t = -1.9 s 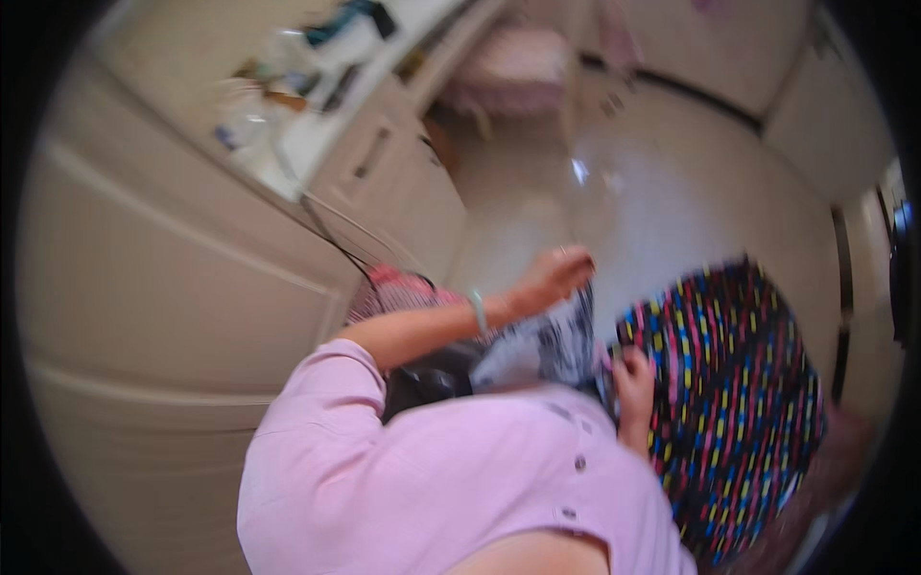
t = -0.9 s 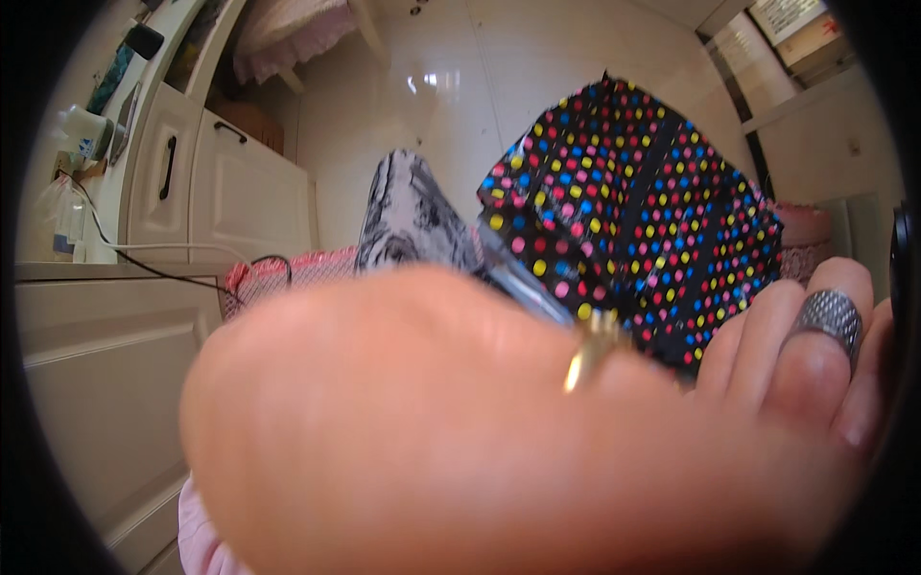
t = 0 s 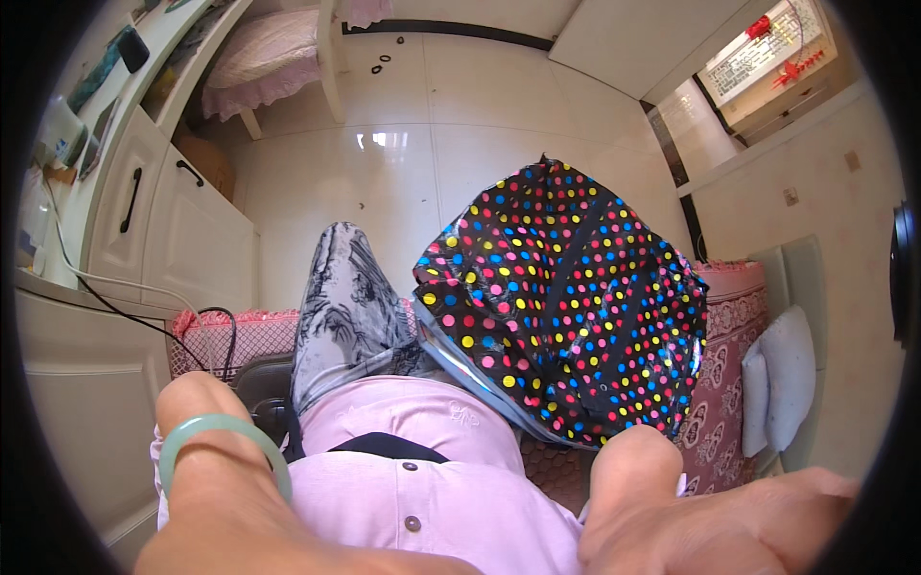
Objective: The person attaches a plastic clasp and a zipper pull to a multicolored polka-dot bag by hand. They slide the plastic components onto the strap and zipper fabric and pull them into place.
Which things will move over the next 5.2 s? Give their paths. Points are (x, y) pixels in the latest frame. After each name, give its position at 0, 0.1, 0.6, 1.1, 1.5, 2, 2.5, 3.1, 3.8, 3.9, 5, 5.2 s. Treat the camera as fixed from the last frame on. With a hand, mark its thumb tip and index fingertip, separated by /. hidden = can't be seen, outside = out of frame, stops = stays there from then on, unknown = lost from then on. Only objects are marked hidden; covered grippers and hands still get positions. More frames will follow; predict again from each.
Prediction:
black polka-dot zippered bag: (564, 299) (564, 299) (564, 299) (564, 299) (564, 299) (556, 293) (549, 309) (546, 313) (563, 302) (562, 298) (592, 286) (575, 274)
right hand: outside outside outside (712, 571)/outside (732, 540)/(726, 547) (684, 402)/(681, 403) (592, 426)/(595, 422) (553, 418)/(563, 414) (575, 405)/(580, 397) (575, 403)/(581, 394) (568, 345)/(567, 345) (578, 363)/(577, 360)

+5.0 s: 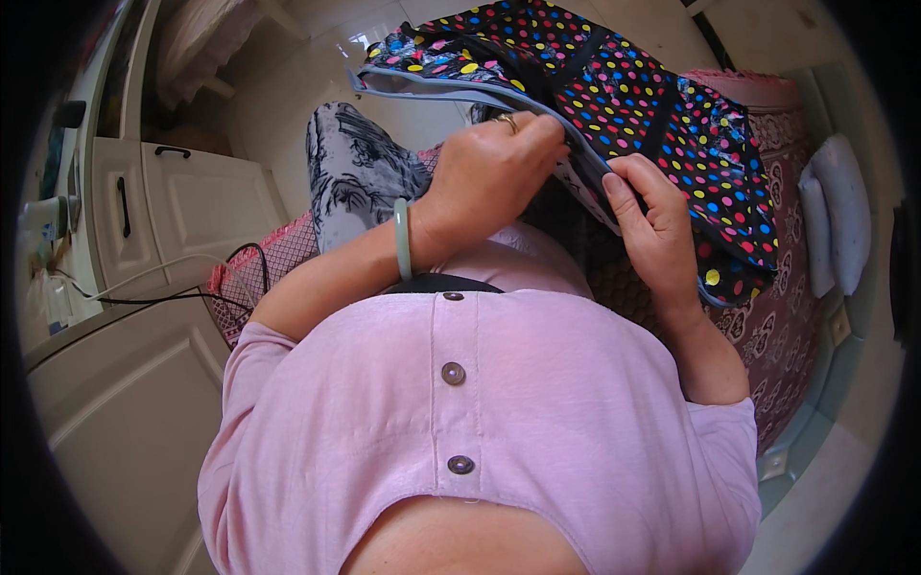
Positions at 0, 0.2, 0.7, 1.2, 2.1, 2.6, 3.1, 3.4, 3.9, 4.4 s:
black polka-dot zippered bag: (619, 115) (593, 102) (561, 118) (562, 136) (559, 135) (560, 136) (567, 139) (575, 137) (583, 149) (585, 150)
left hand: (556, 153)/(550, 143) (526, 139)/(515, 132) (455, 157)/(446, 152) (436, 175)/(429, 171) (428, 178)/(420, 177) (427, 180)/(420, 176) (423, 172)/(415, 153) (442, 176)/(433, 150) (486, 192)/(484, 184) (477, 201)/(476, 180)
right hand: (609, 175)/(608, 176) (624, 192)/(621, 190) (631, 234)/(629, 228) (635, 256)/(635, 250) (635, 266)/(634, 257) (636, 265)/(637, 258) (641, 267)/(639, 259) (648, 266)/(647, 259) (658, 261)/(658, 255) (655, 261)/(656, 255)

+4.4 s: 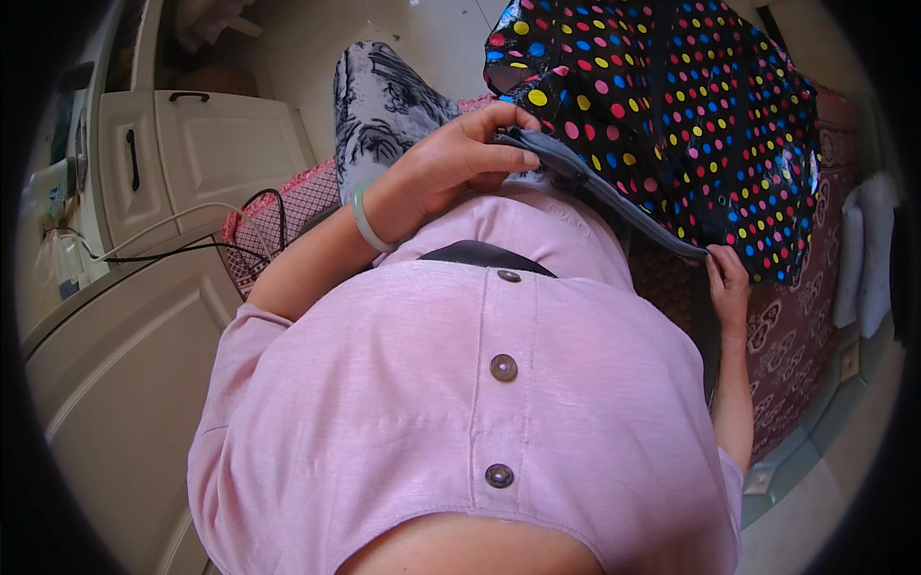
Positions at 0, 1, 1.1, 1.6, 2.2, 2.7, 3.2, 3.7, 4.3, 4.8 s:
black polka-dot zippered bag: (662, 122) (669, 109) (670, 110) (671, 107) (677, 111) (686, 113) (678, 112) (677, 110) (685, 105) (697, 101)
small black zipper pull slider: (581, 178) (593, 171) (599, 169) (599, 160) (606, 163) (625, 157) (606, 140) (592, 132) (600, 129) (625, 128)
left hand: (535, 162)/(535, 137) (546, 145)/(547, 135) (550, 136)/(555, 139) (554, 127)/(557, 130) (576, 149)/(573, 144) (608, 128)/(597, 133) (559, 82)/(561, 91) (539, 73)/(546, 86) (549, 74)/(556, 89) (543, 63)/(554, 76)
right hand: (709, 255)/(711, 249) (710, 253)/(711, 245) (710, 253)/(710, 245) (707, 252)/(707, 244) (708, 253)/(708, 245) (706, 253)/(707, 245) (706, 250)/(706, 243) (716, 244)/(718, 234) (586, 134)/(611, 141) (617, 135)/(621, 140)

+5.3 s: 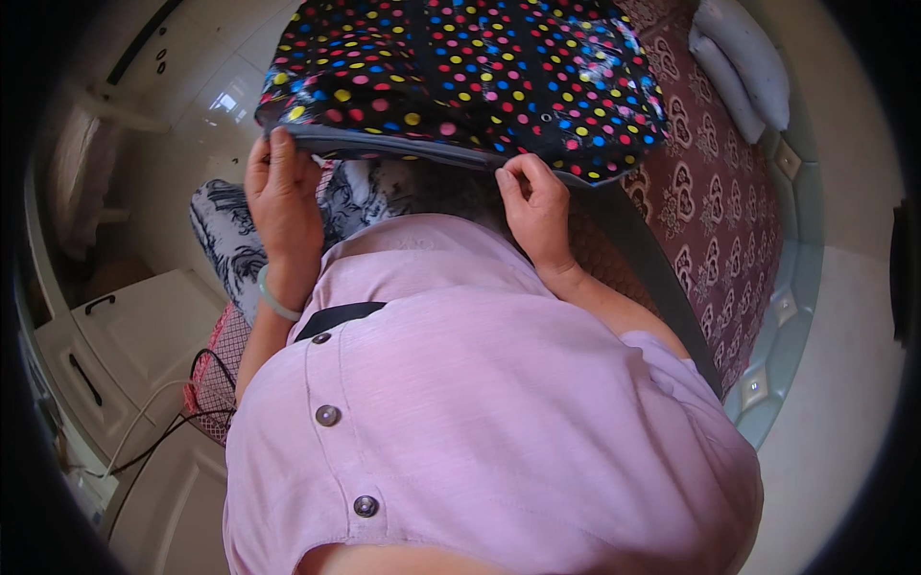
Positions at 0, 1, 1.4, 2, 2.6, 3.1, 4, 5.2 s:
black polka-dot zippered bag: (463, 75) (475, 86) (511, 89) (537, 78) (547, 69) (540, 86) (444, 92) (507, 88)
small black zipper pull slider: (498, 165) (632, 167) (650, 154) (679, 147) (734, 137) (569, 129) (339, 171) (352, 160)
left hand: (278, 132)/(289, 144) (268, 158)/(276, 169) (258, 165)/(263, 182) (242, 164)/(247, 178) (233, 156)/(239, 171) (344, 118)/(356, 122) (322, 164)/(344, 167) (348, 169)/(362, 160)
right hand: (505, 174)/(512, 179) (632, 175)/(635, 179) (651, 164)/(655, 169) (683, 153)/(687, 159) (741, 147)/(749, 155) (731, 187)/(728, 189) (359, 165)/(358, 160) (374, 152)/(364, 146)

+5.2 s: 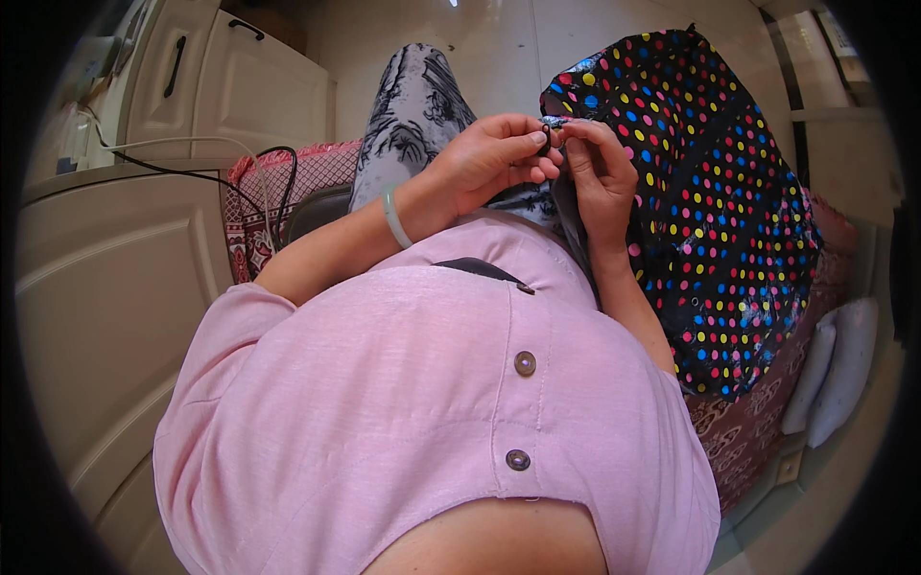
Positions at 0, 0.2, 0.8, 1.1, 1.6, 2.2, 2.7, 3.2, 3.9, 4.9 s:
black polka-dot zippered bag: (698, 201) (695, 201) (694, 204) (696, 204) (695, 202) (697, 201) (693, 197) (692, 191) (678, 164) (665, 151)
small black zipper pull slider: (547, 131) (541, 133) (551, 142) (554, 144) (549, 146) (560, 139) (557, 137) (571, 132) (556, 124) (543, 126)
left hand: (538, 135)/(552, 139) (539, 135)/(550, 137) (535, 136)/(548, 135) (547, 142)/(551, 141) (549, 132)/(549, 141) (558, 137)/(553, 141) (552, 134)/(550, 142) (544, 123)/(544, 126) (552, 126)/(558, 126) (539, 127)/(541, 123)
right hand: (569, 143)/(566, 132) (556, 145)/(551, 133) (564, 143)/(561, 144) (563, 143)/(562, 143) (559, 148)/(555, 132) (567, 141)/(567, 132) (562, 141)/(563, 131) (578, 134)/(578, 131) (566, 129)/(566, 126) (550, 126)/(553, 123)

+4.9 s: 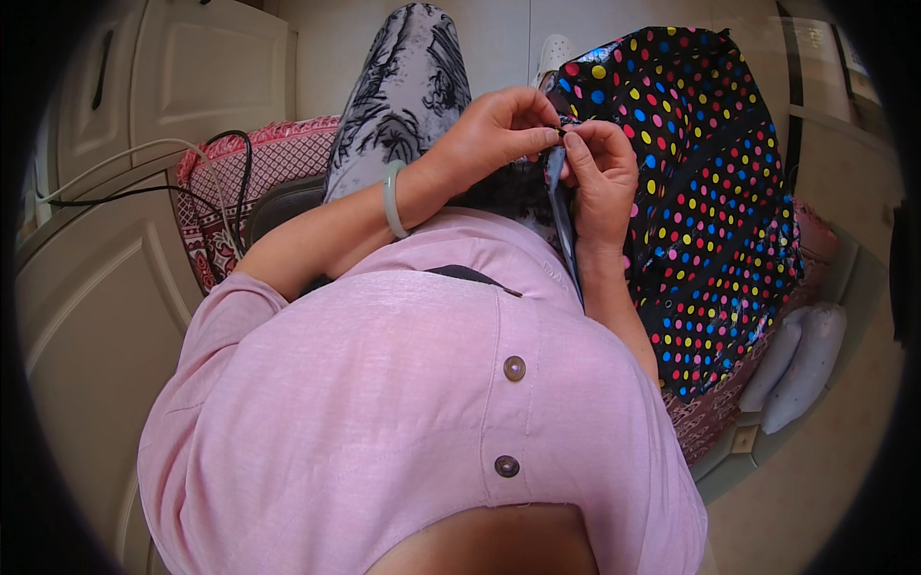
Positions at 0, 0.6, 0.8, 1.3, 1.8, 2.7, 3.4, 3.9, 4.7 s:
black polka-dot zippered bag: (694, 196) (696, 207) (696, 208) (695, 208) (698, 215) (709, 242) (706, 248) (703, 239) (698, 231)
small black zipper pull slider: (563, 134) (559, 138) (558, 137) (557, 134) (571, 134) (613, 144) (582, 161) (575, 160) (568, 160)
left hand: (559, 136)/(558, 126) (553, 142)/(559, 126) (552, 142)/(557, 128) (554, 143)/(561, 119) (540, 126)/(546, 108) (566, 172)/(566, 161) (567, 168)/(566, 164) (562, 169)/(560, 163) (559, 165)/(555, 161)
right hand: (571, 135)/(574, 131) (570, 138)/(565, 124) (570, 137)/(567, 128) (565, 138)/(564, 121) (575, 142)/(578, 126) (623, 151)/(626, 141) (592, 165)/(594, 158) (586, 162)/(588, 156) (580, 160)/(580, 156)

